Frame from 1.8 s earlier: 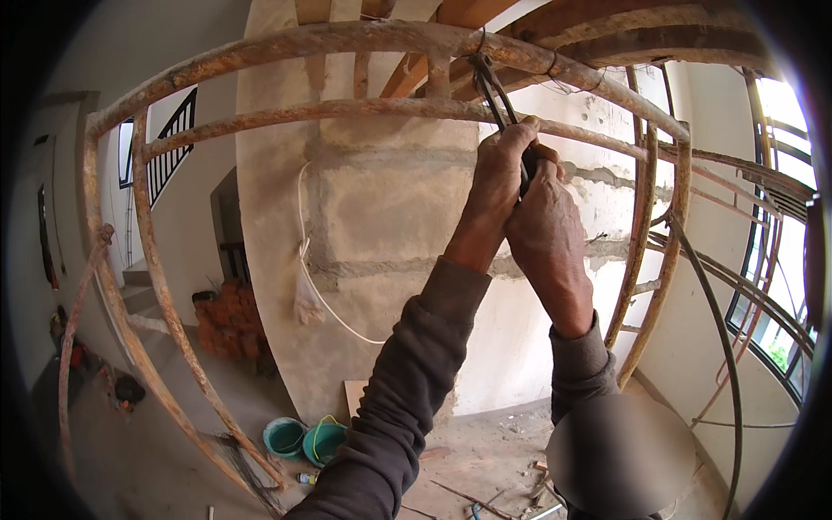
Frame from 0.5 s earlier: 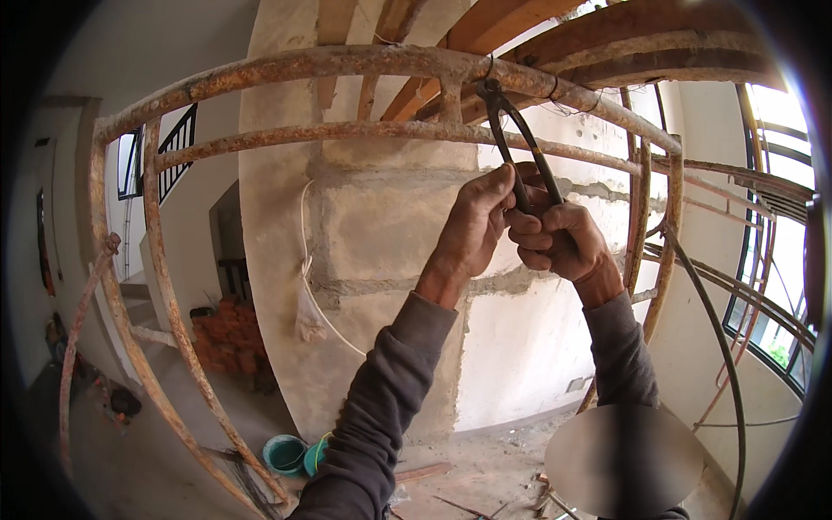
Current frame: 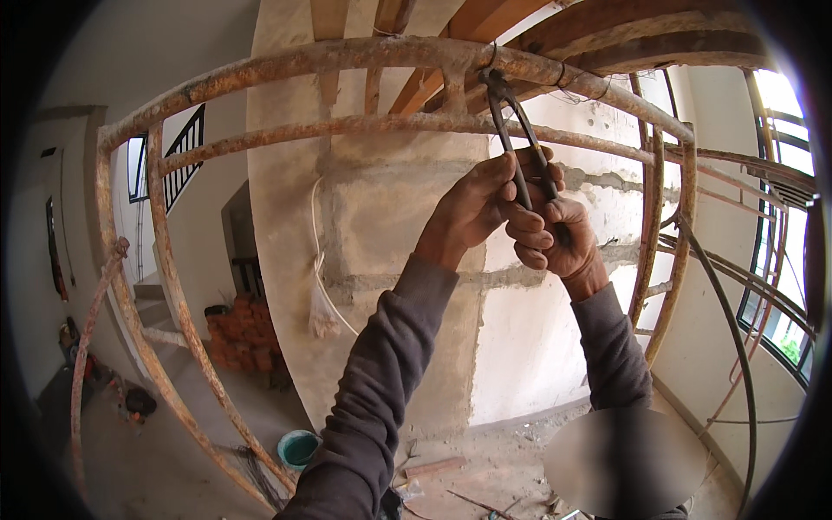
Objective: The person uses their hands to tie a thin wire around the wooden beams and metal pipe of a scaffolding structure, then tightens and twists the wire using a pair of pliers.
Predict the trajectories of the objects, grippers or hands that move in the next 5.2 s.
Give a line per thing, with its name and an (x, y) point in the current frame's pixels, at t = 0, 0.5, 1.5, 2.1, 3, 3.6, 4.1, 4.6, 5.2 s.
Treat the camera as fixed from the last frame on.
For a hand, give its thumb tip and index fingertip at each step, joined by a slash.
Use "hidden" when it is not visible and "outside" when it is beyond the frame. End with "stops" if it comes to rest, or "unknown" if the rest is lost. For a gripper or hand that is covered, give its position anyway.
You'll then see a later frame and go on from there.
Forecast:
black long-handled pliers: (516, 134) (526, 129) (516, 126) (518, 128) (523, 131) (516, 130) (535, 125) (605, 315) (575, 452)
left hand: (502, 151)/(541, 159) (527, 150)/(557, 146) (515, 157)/(548, 147) (536, 146)/(541, 159) (557, 155)/(524, 165) (536, 159)/(500, 158) (548, 138)/(515, 151) (472, 81)/(479, 60) (476, 79)/(501, 75)
right hand: (550, 203)/(510, 193) (549, 205)/(573, 169) (535, 192)/(556, 170) (538, 209)/(530, 188) (553, 220)/(527, 197) (545, 213)/(514, 200) (539, 190)/(530, 198) (593, 345)/(563, 352) (556, 473)/(548, 472)

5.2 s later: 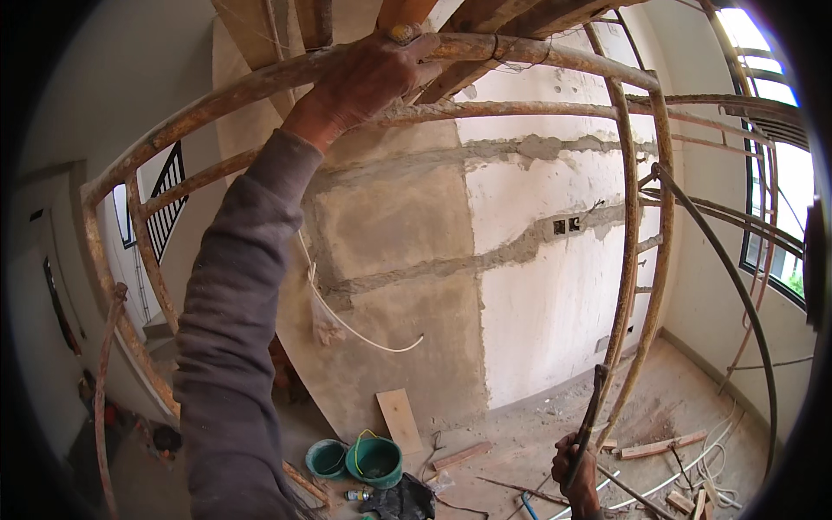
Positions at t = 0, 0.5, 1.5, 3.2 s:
black long-handled pliers: (586, 422) (590, 454) (573, 475) (689, 501)
left hand: (412, 70)/(436, 61) (424, 69)/(432, 65) (428, 46)/(438, 30) (438, 45)/(447, 21)
right hand: (570, 446)/(562, 446) (575, 471)/(565, 475) (563, 491)/(559, 488) (664, 506)/(670, 492)

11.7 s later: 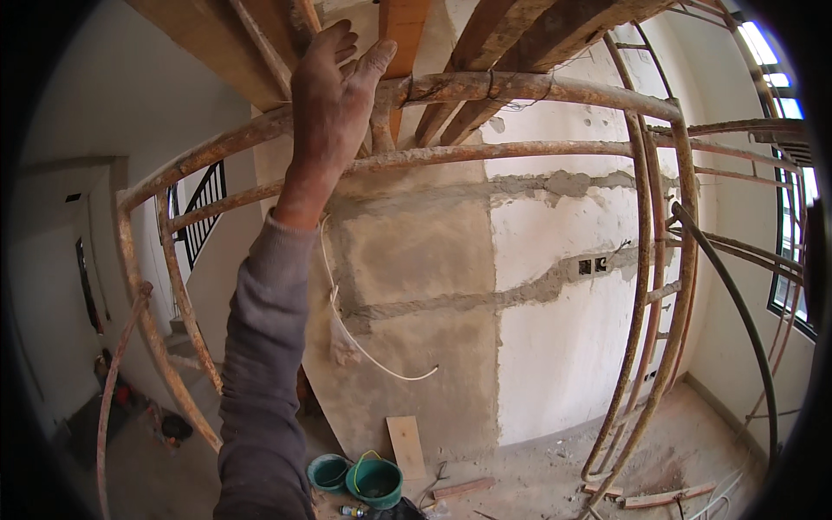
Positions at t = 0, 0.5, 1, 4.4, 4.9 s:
left hand: (396, 47)/(351, 29) (415, 34)/(399, 10) (412, 38)/(389, 14) (248, 62)/(235, 41) (241, 80)/(199, 60)

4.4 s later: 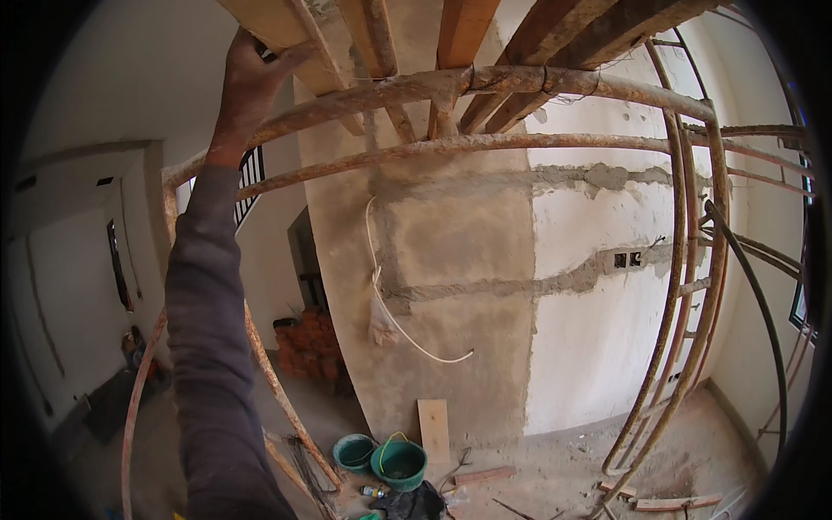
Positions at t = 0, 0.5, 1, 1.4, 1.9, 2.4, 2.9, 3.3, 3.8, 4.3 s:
thin piece of tie wire: hidden hidden hidden hidden hidden hidden (290, 439) (267, 433) (207, 398) (128, 434)
left hand: (315, 45)/(298, 24) (312, 60)/(267, 39) (421, 332)/(426, 319) (440, 497)/(439, 489) (325, 484)/(326, 483) (279, 434)/(277, 431) (282, 435)/(279, 435) (250, 418)/(252, 417) (201, 414)/(202, 408) (114, 454)/(113, 439)

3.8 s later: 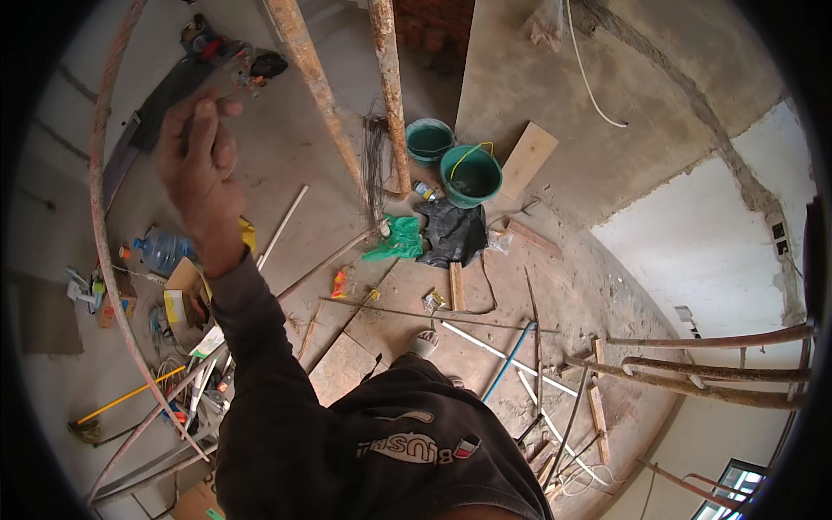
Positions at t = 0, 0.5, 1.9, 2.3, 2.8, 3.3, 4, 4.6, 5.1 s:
black long-handled pliers: (526, 433) (532, 407) (663, 359) (674, 356) (714, 450) hidden (779, 407) (769, 405) (769, 405)
thin piece of tie wire: (224, 68) (65, 235) (610, 313) hidden hidden hidden hidden (580, 238) (637, 277)
left hand: (205, 103)/(211, 91) (54, 300)/(48, 270) (604, 298)/(607, 295) (614, 319)/(595, 327) (492, 229)/(485, 240) (460, 232)/(454, 240) (456, 234)/(453, 243) (588, 227)/(576, 240) (648, 265)/(633, 261)
right hand: (511, 434)/(511, 434) (518, 413)/(523, 412) (605, 344)/(607, 343) (622, 344)/(626, 340) (698, 421)/(701, 410) unknown

